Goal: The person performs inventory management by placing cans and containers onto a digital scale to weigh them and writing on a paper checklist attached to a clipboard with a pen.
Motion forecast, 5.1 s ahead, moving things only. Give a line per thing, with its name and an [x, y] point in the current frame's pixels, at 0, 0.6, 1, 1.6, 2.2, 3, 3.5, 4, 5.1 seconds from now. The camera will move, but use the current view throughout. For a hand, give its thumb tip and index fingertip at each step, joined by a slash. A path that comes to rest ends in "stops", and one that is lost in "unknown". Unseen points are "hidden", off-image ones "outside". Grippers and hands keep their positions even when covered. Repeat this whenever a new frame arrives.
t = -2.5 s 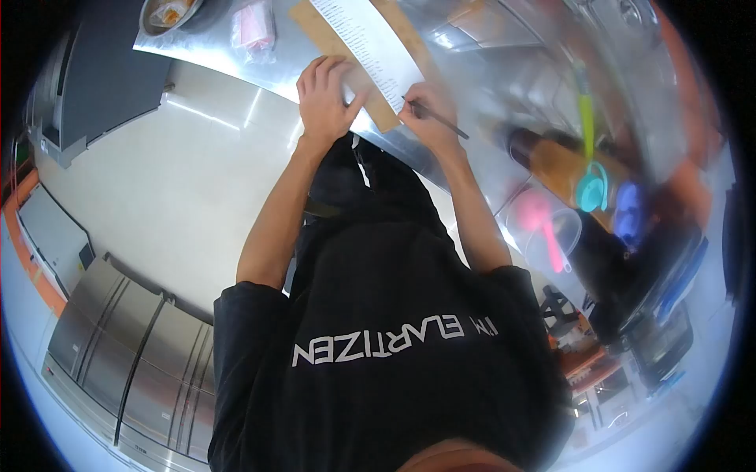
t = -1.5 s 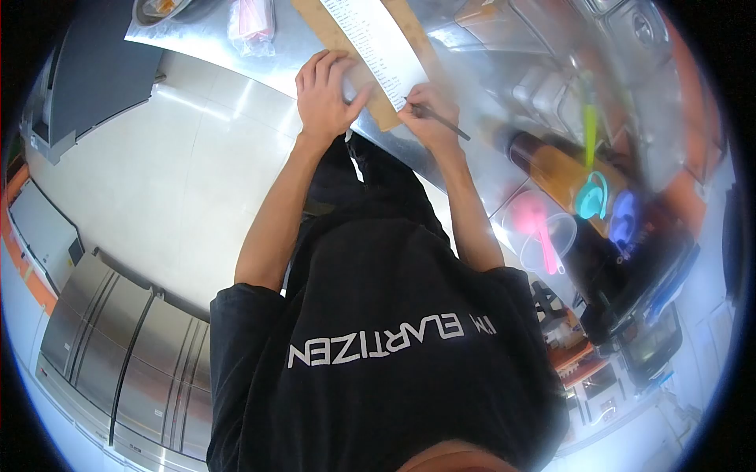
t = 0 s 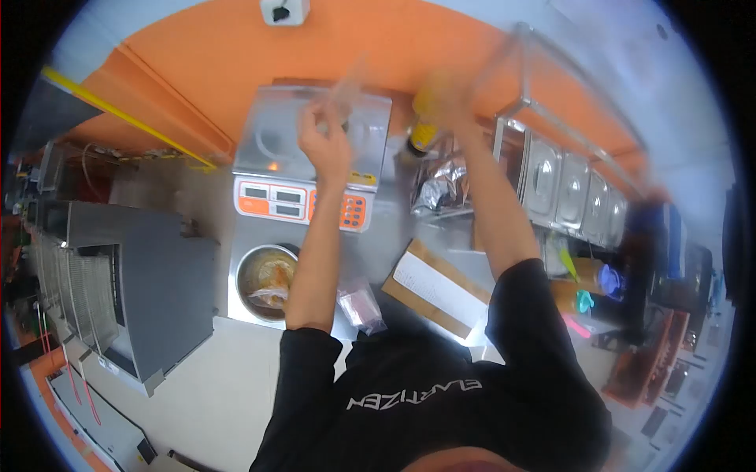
yellow tin can: [428, 100] [428, 95] [420, 103] [423, 98] [320, 114] [325, 112] [325, 112] [325, 112] [325, 130]
round metal can lid: hidden hidden hidden hidden [324, 89] [325, 94] [325, 94] [325, 94] [329, 117]
translucent plastic pouch: [344, 94] [397, 166] [421, 204] [410, 204] [420, 182] [414, 179] stops
left hand: [333, 108]/[325, 106] [371, 189]/[369, 184] [398, 224]/[396, 216] [392, 222]/[390, 215] [418, 204]/[390, 178] [365, 231]/[375, 198] [361, 212]/[327, 185] [355, 177]/[313, 158] [346, 130]/[315, 105]
right hand: [425, 117]/[440, 94] [416, 98]/[425, 90] [425, 83]/[429, 76] [422, 89]/[437, 80] [321, 105]/[317, 80] [385, 255]/[374, 235] [374, 318]/[380, 319] [381, 288]/[380, 277] [338, 131]/[341, 120]

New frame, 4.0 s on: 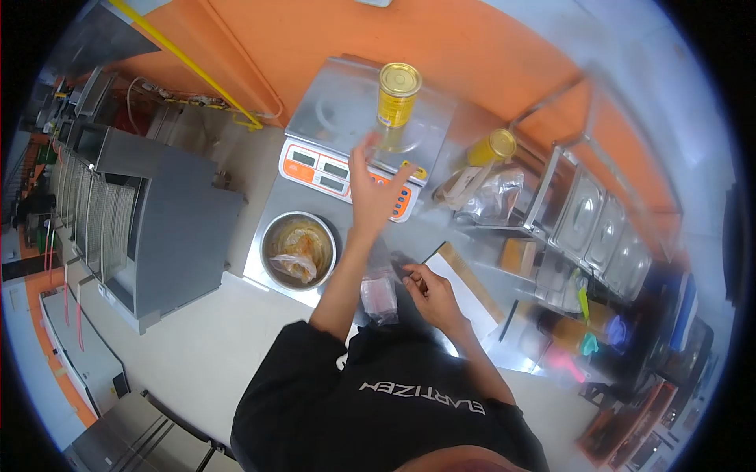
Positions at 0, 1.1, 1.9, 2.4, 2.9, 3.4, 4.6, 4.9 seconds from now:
yellow tin can: [397, 97] [391, 114] [380, 95] [389, 104] stops
round metal can lid: [400, 79] [400, 103] [440, 69] [392, 80] stops
left hand: [412, 167]/[374, 138] [413, 119]/[389, 88] [404, 103]/[375, 76] [414, 122]/[360, 86] [404, 193]/[381, 163] [430, 304]/[434, 301] [550, 308]/[558, 271] [542, 315]/[548, 278]
right hand: [407, 282]/[408, 270] [408, 118]/[413, 108] [451, 72]/[451, 72] [405, 101]/[407, 94] [397, 101]/[400, 88] [421, 255]/[428, 250] [561, 302]/[585, 285] [574, 303]/[590, 286]

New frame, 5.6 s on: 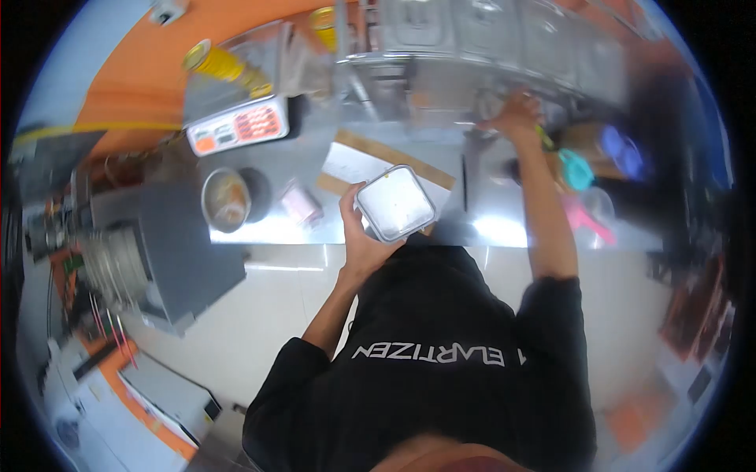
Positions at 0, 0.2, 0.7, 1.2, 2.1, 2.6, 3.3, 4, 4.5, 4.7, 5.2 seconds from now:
yellow tin can: [215, 63] [215, 63] [215, 63] [215, 63] [215, 63] [212, 51] [229, 45] [238, 47] [235, 40] [232, 39] [240, 32]
round metal can lid: [197, 53] [197, 53] [197, 53] [197, 53] [197, 53] [192, 44] [203, 38] [204, 54] [181, 85] [180, 86] [179, 90]
clear square container of white powder: [396, 204] [364, 197] [302, 169] [244, 157] [220, 154] [227, 157] [196, 73] [201, 79] stops
clear square plastic lid: [396, 203] [361, 196] [293, 170] [297, 135] [317, 123] stops
left hand: [406, 233]/[360, 185] [376, 223]/[326, 187] [305, 189]/[256, 167] [243, 171]/[197, 171] [220, 170]/[183, 164] [217, 175]/[176, 168] [196, 73]/[161, 65] [166, 73]/[177, 71] [168, 93]/[183, 85] [165, 96]/[183, 85] [163, 101]/[181, 89]
right hand: [483, 120]/[524, 90] [433, 167]/[458, 135] [289, 187]/[289, 134] [278, 163]/[294, 104] [199, 100]/[209, 50] [182, 76]/[195, 38] [195, 66]/[201, 32] [205, 70]/[206, 43] [220, 63]/[203, 58] [211, 63]/[209, 60] [221, 57]/[217, 55]

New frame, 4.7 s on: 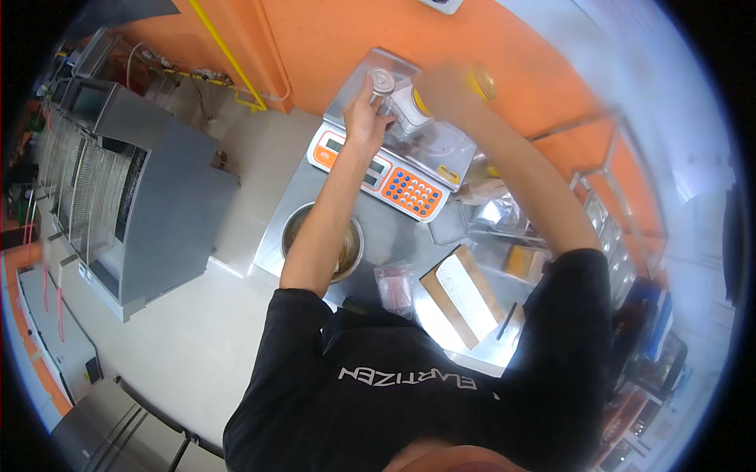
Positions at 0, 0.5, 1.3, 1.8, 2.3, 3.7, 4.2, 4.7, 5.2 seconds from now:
yellow tin can: [454, 92] [454, 86] [465, 86] [497, 99] [494, 103] [461, 79] [454, 79] [466, 84] [462, 72]
round metal can lid: [380, 81] [376, 85] [365, 95] [368, 104] [398, 93] [318, 113] [310, 124] [332, 115] [346, 110]
left hand: [367, 76]/[377, 80] [361, 80]/[370, 82] [347, 91]/[360, 89] [351, 98]/[367, 98] [377, 88]/[396, 88] [309, 114]/[320, 108] [301, 128]/[309, 121] [313, 117]/[330, 110] [325, 111]/[343, 97]
right hand: [432, 99]/[427, 91] [429, 95]/[425, 87] [454, 106]/[460, 68] [484, 107]/[508, 77] [468, 113]/[510, 87] [436, 96]/[479, 69] [426, 95]/[473, 65] [490, 75]/[466, 68] [438, 91]/[468, 63]

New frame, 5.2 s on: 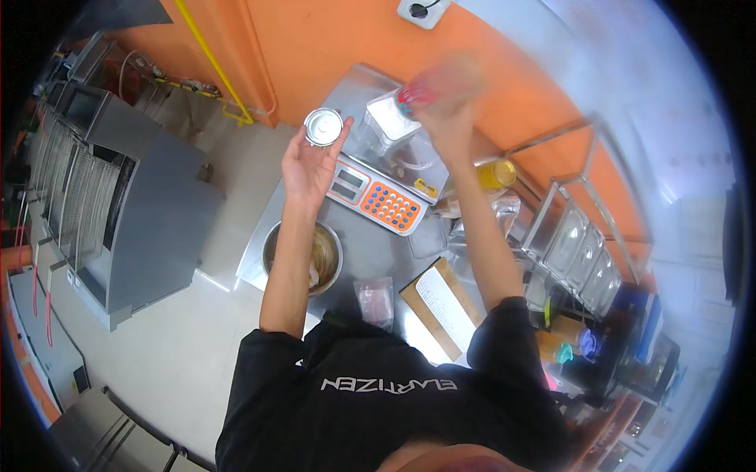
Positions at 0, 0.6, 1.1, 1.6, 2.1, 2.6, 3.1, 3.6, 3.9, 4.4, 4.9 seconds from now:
yellow tin can: [438, 86] [413, 84] [436, 96] [442, 89] [399, 95] [453, 79] [452, 95] [452, 102] [458, 87] [411, 87] [419, 85]
round metal can lid: [324, 126] [326, 134] [322, 144] [322, 145] [323, 151] [320, 151] [323, 148] [325, 148] [322, 148] [316, 154] [325, 134]
left hand: [304, 127]/[322, 113] [318, 133]/[318, 117] [313, 132]/[317, 126] [313, 136]/[318, 128] [314, 140]/[321, 133] [311, 139]/[317, 132] [313, 139]/[321, 132] [316, 138]/[323, 132] [313, 139]/[321, 132] [308, 144]/[315, 139] [336, 133]/[323, 125]
right hand: [413, 106]/[443, 77] [396, 113]/[423, 70] [461, 81]/[436, 77] [468, 79]/[443, 72] [392, 127]/[413, 75] [440, 80]/[444, 71] [475, 89]/[448, 82] [479, 93]/[455, 85] [475, 84]/[460, 74] [392, 113]/[428, 75] [401, 102]/[440, 73]

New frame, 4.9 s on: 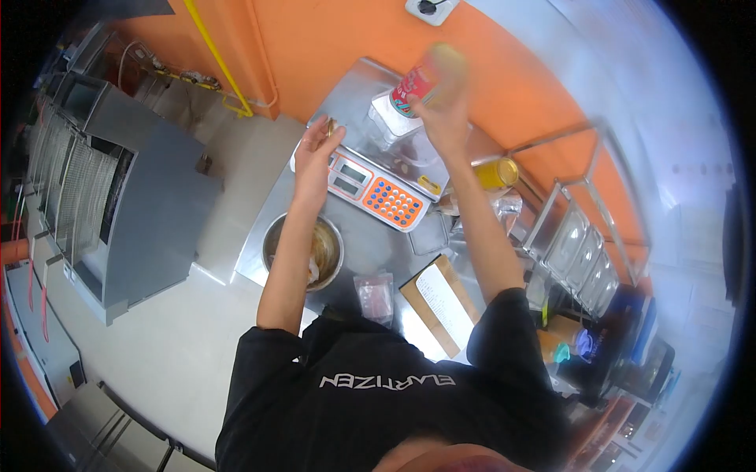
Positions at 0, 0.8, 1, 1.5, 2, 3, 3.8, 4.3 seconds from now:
yellow tin can: [426, 81] [463, 126] [476, 140] [446, 193] [472, 133] [496, 151] stops
round metal can lid: [330, 127] [479, 113] [499, 132] [476, 197] [489, 118] [511, 150] stops
round metal can lid: [508, 171] [508, 171] [508, 171] [508, 171] [509, 173] [512, 177] [511, 181] [564, 163]
left hand: [341, 127]/[328, 118] [489, 136]/[487, 95] [508, 158]/[512, 117] [482, 225]/[498, 175] [503, 150]/[506, 106] [498, 190]/[519, 159] [495, 194]/[511, 165] [499, 198]/[515, 162]
right hand: [409, 98]/[448, 70] [500, 131]/[472, 115] [514, 150]/[483, 127] [496, 211]/[466, 188] [514, 164]/[517, 151] [508, 167]/[515, 170] [511, 180]/[516, 176] [561, 169]/[565, 159]

